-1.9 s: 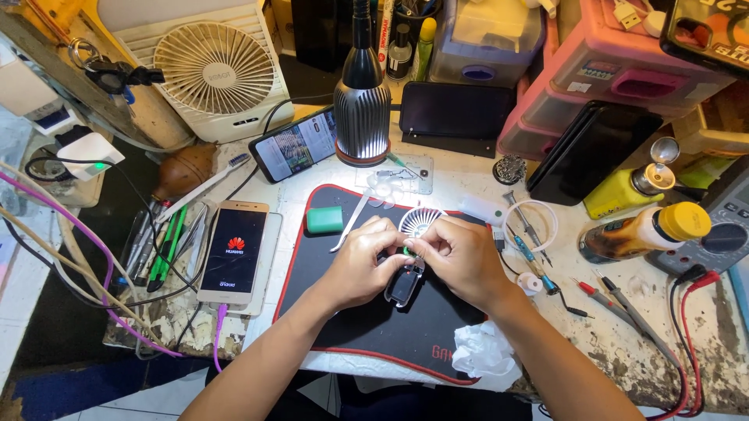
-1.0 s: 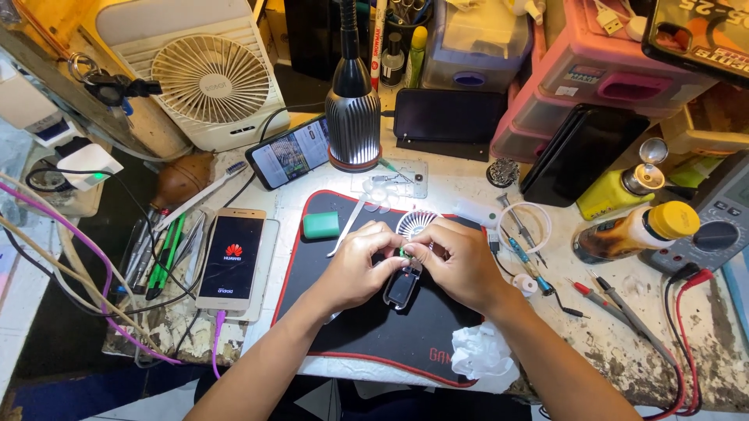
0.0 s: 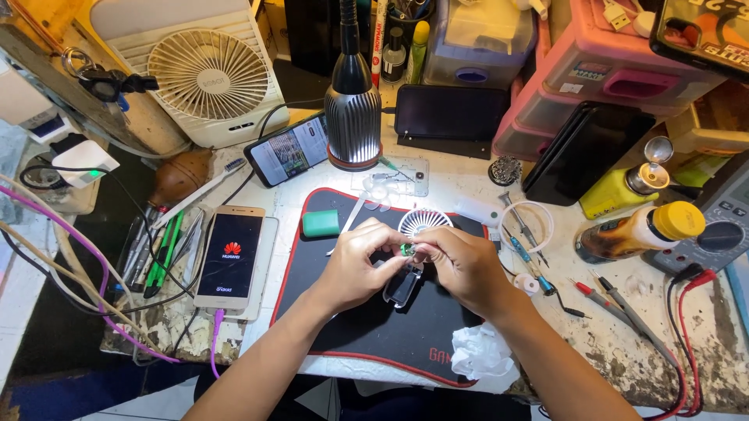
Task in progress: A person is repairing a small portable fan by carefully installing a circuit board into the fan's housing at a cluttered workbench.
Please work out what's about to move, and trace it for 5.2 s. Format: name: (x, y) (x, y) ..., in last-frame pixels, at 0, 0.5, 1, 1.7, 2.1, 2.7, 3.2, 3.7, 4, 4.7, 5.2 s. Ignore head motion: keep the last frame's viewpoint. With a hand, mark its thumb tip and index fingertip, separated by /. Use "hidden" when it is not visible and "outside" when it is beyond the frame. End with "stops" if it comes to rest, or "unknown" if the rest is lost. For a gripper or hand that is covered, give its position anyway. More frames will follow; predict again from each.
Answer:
right hand: (422, 239)/(411, 245) (425, 235)/(413, 244) (425, 234)/(413, 244) (432, 228)/(422, 243) (431, 228)/(423, 245) (430, 230)/(426, 248) (427, 235)/(423, 249) (425, 235)/(422, 251) (423, 236)/(420, 250) (420, 235)/(410, 243) (420, 245)/(408, 251)

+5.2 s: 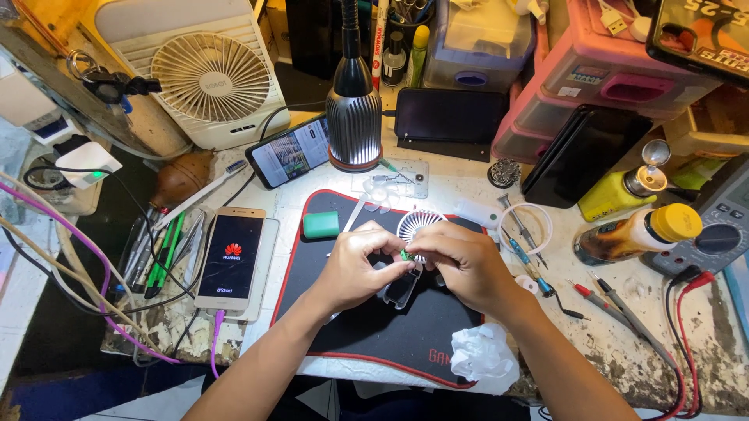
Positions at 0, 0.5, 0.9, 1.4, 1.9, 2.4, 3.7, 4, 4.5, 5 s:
right hand: (420, 246)/(408, 252) (419, 246)/(407, 249) (415, 248)/(423, 258) (416, 253)/(409, 248) (419, 255)/(414, 247) (418, 257)/(410, 253) (420, 252)/(425, 262) (424, 260)/(415, 250) stops

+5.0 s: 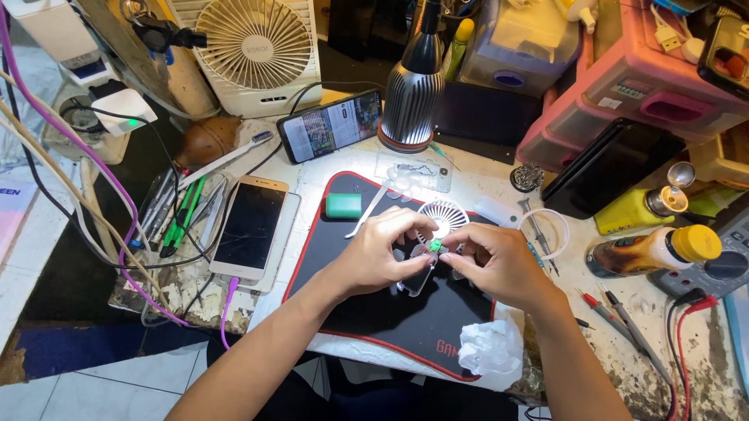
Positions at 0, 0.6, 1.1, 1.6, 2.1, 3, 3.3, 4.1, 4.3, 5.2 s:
left hand: (430, 259)/(434, 230) (426, 250)/(436, 229) (410, 253)/(411, 249) (428, 259)/(432, 259) (428, 261)/(431, 262) (425, 250)/(439, 236) stops
right hand: (449, 253)/(438, 240) (450, 253)/(441, 241) (457, 247)/(450, 235) (459, 248)/(455, 235) (459, 247)/(453, 232) (441, 253)/(434, 242) (444, 253)/(440, 244) stops

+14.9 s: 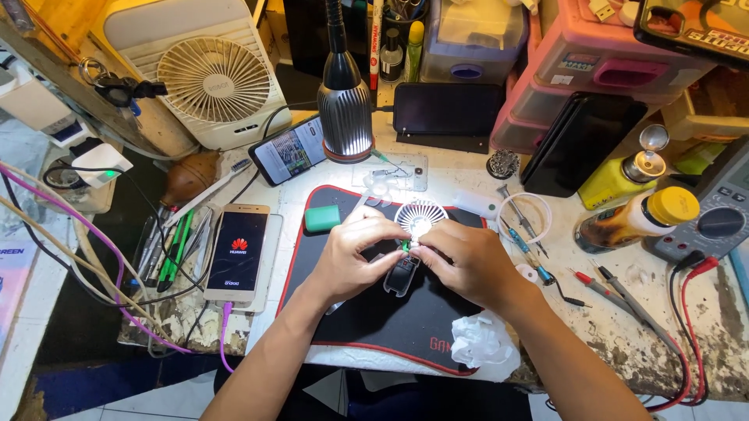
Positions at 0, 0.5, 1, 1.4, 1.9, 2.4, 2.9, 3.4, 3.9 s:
small green circuit board: (406, 247) (407, 246) (399, 235) (402, 238) (401, 240) (401, 240) (396, 237) stops
left hand: (405, 250)/(410, 238) (406, 252)/(412, 240) (397, 240)/(403, 227) (399, 240)/(406, 229) (399, 246)/(404, 233) (399, 246)/(404, 232) (396, 243)/(398, 229) (389, 240)/(394, 228) (390, 242)/(395, 229)
right hand: (417, 246)/(417, 244) (417, 247)/(419, 248) (424, 236)/(424, 230) (420, 244)/(418, 230) (415, 247)/(413, 233) (419, 245)/(415, 232) (431, 237)/(430, 225) stops

